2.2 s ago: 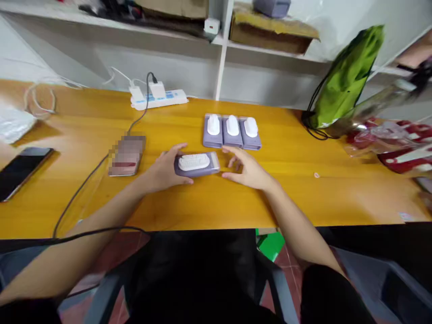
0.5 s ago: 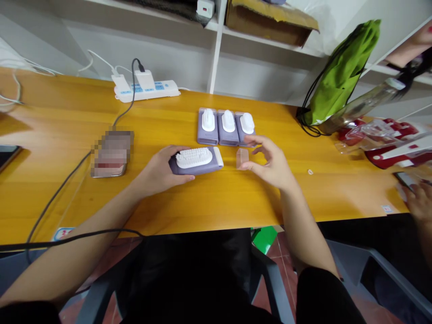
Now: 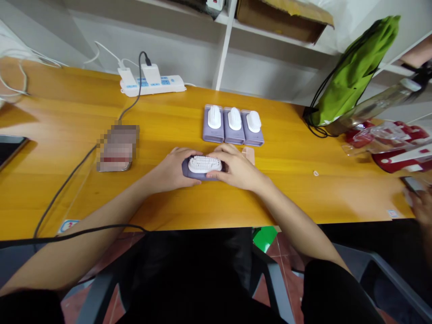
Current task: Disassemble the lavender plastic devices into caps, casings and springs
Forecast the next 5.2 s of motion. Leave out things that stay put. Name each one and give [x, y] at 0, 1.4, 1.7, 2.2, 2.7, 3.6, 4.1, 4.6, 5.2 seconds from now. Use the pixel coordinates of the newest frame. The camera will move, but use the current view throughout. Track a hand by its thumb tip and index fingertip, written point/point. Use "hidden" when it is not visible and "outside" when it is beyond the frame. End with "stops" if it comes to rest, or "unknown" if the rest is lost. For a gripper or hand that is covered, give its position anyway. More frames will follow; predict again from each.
lavender plastic casing: [203, 169] [205, 170] [203, 170] [200, 169] [205, 172] [190, 175] [187, 176] [193, 175] [199, 171]
white oval brush head: [205, 165] [204, 165] [203, 166] [204, 163] [204, 162] [195, 173] [198, 172] [200, 171] [207, 166]
lavender end cap with button hole: [186, 167] [185, 168] [184, 169] [185, 177] [207, 187] hidden hidden hidden hidden
left hand: [202, 182]/[202, 158] [201, 183]/[200, 158] [202, 182]/[199, 158] [199, 189]/[191, 151] [194, 175]/[206, 143] [197, 186]/[200, 164] [201, 184]/[199, 167] [203, 187]/[198, 167] [204, 187]/[201, 159]
right hand: [205, 177]/[205, 161] [212, 168]/[220, 171] [212, 167]/[220, 170] [211, 172]/[210, 145] [198, 208]/[211, 155] [190, 180]/[183, 173] [184, 176]/[186, 177] [194, 180]/[188, 170] [204, 176]/[204, 164]

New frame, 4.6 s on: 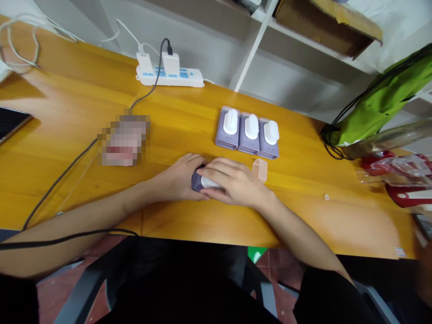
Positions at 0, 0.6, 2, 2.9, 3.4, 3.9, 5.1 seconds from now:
lavender plastic casing: [200, 182] [207, 179] [211, 177] [210, 178] [210, 179] [203, 172] [210, 179]
white oval brush head: [210, 182] [217, 175] [278, 178] stops
lavender end cap with button hole: hidden hidden [229, 178] [230, 180] [235, 182] [248, 180] [277, 177]
metal coil spring: hidden hidden hidden hidden hidden [232, 177] [242, 172]
left hand: [208, 196]/[205, 173] [209, 197]/[210, 165] [210, 190]/[216, 159] [208, 187]/[218, 159] [206, 187]/[218, 159] [203, 184]/[213, 152] [215, 192]/[226, 150]
right hand: [202, 190]/[196, 177] [212, 186]/[214, 173] [217, 193]/[221, 157] [228, 179]/[229, 160] [232, 182]/[232, 167] [245, 176]/[242, 169] [278, 172]/[272, 161]

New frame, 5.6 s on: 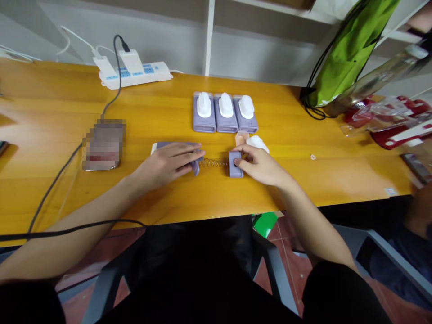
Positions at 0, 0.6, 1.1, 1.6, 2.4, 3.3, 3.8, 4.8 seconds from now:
lavender plastic casing: [173, 151] [173, 149] [177, 156] [182, 157] stops
lavender end cap with button hole: [236, 164] [234, 182] hidden hidden hidden [249, 174] [250, 171] [247, 169]
metal coil spring: [215, 163] [207, 163] [205, 159] [220, 163] [223, 164] [238, 171] [237, 171] hidden
small flat lavender plate: [196, 166] [197, 166] [195, 154] [216, 137] [232, 145] stops
left hand: [193, 167]/[206, 155] [192, 164]/[205, 152] [199, 169]/[200, 143] [215, 147]/[213, 138] [229, 138]/[231, 139] [234, 172]/[230, 171] [235, 170]/[229, 180] [231, 171]/[230, 168]
right hand: [235, 161]/[230, 155] [199, 163]/[201, 168] [203, 163]/[201, 164] [222, 169]/[212, 160] [225, 169]/[217, 165] [243, 188]/[241, 158] [245, 188]/[241, 154] [240, 177]/[231, 153]

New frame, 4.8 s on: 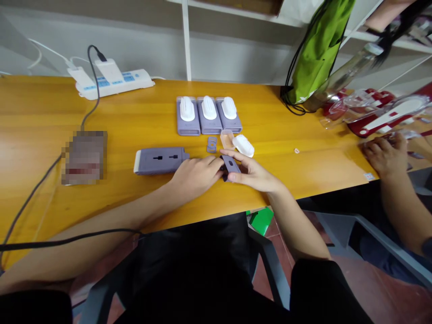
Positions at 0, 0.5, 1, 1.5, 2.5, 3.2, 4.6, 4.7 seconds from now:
lavender end cap with button hole: [230, 167] [226, 163] [226, 165] [227, 160] [206, 163] [206, 163] [203, 165] [203, 166]
left hand: [218, 171]/[218, 168] [218, 168]/[215, 177] [221, 165]/[210, 178] [225, 164]/[221, 177] [196, 173]/[220, 141] [207, 181]/[213, 143] [204, 150]/[207, 171] [207, 156]/[208, 171]
right hand: [225, 175]/[216, 153] [220, 177]/[220, 150] [221, 181]/[220, 155] [228, 177]/[220, 146] [208, 168]/[219, 173] [209, 163]/[211, 168] [211, 164]/[209, 170] [209, 167]/[212, 175]

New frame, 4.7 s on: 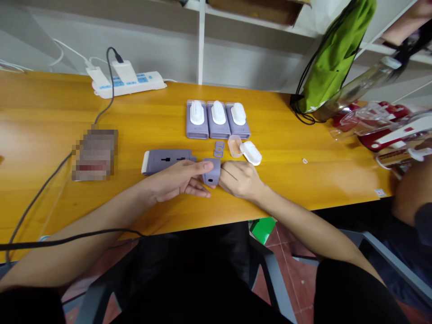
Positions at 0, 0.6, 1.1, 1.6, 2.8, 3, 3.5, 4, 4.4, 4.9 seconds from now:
translucent pinkish cap: [236, 146] [236, 146] [236, 146] [236, 146] [236, 146] [236, 146] [240, 150] [253, 148] stops
white oval brush head: [251, 153] [251, 153] [251, 153] [251, 153] [251, 153] [251, 153] [258, 155] [267, 150] stops
lavender end cap with button hole: [211, 172] [213, 165] [207, 163] [212, 167] [260, 130] [258, 126] stops
metal coil spring: hidden [223, 168] [239, 171] [249, 173] [269, 140] [269, 139] [275, 136] stops
small flat lavender plate: [219, 149] [219, 149] [219, 149] [219, 149] [219, 149] [219, 149] [223, 152] [226, 154] [228, 155] [240, 155]
left hand: [216, 163]/[215, 177] [217, 188]/[217, 147] [208, 176]/[213, 149] [212, 178]/[224, 149] [260, 136]/[268, 113] [261, 121]/[271, 100] [240, 157]/[237, 152] [237, 156]/[238, 143] [224, 160]/[227, 160] [240, 160]/[243, 157]
right hand: [216, 173]/[218, 180] [221, 171]/[222, 175] [236, 166]/[225, 147] [258, 181]/[250, 171] [266, 132]/[260, 133] [270, 127]/[265, 130] [254, 162]/[258, 154] [266, 154]/[270, 141] [279, 137]/[279, 129] [269, 131]/[266, 136]

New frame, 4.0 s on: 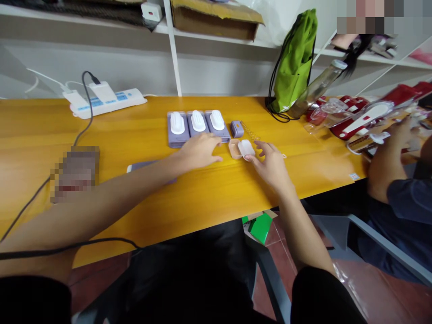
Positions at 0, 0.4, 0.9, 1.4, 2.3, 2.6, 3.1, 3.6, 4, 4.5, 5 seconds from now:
lavender plastic casing: [149, 167] [149, 167] [149, 167] [149, 167] [176, 162] [169, 171] [161, 179] [167, 178] [167, 176] [191, 173] [195, 180]
small flat lavender plate: [208, 157] [210, 159] [222, 157] [227, 163] [240, 164] stops
white cylindrical roller: [130, 169] [130, 169] [130, 169] [130, 169] [161, 156] [156, 159] [154, 162] [159, 163] [136, 134] [157, 155] [206, 156]
left hand: [220, 159]/[220, 146] [208, 164]/[212, 164] [224, 162]/[226, 158] [217, 167]/[227, 172] [176, 177]/[169, 134] [165, 162]/[169, 150] [164, 163]/[171, 156] [169, 165]/[174, 158] [125, 133]/[147, 138] [157, 149]/[157, 156] [200, 166]/[193, 147]
right hand: [246, 153]/[249, 141] [256, 136]/[256, 129] [248, 132]/[247, 137] [233, 165]/[229, 160] [179, 180]/[179, 146] [170, 181]/[175, 150] [174, 177]/[173, 159] [178, 179]/[183, 161] [174, 170]/[180, 149] [181, 158]/[177, 161] [209, 162]/[204, 146]

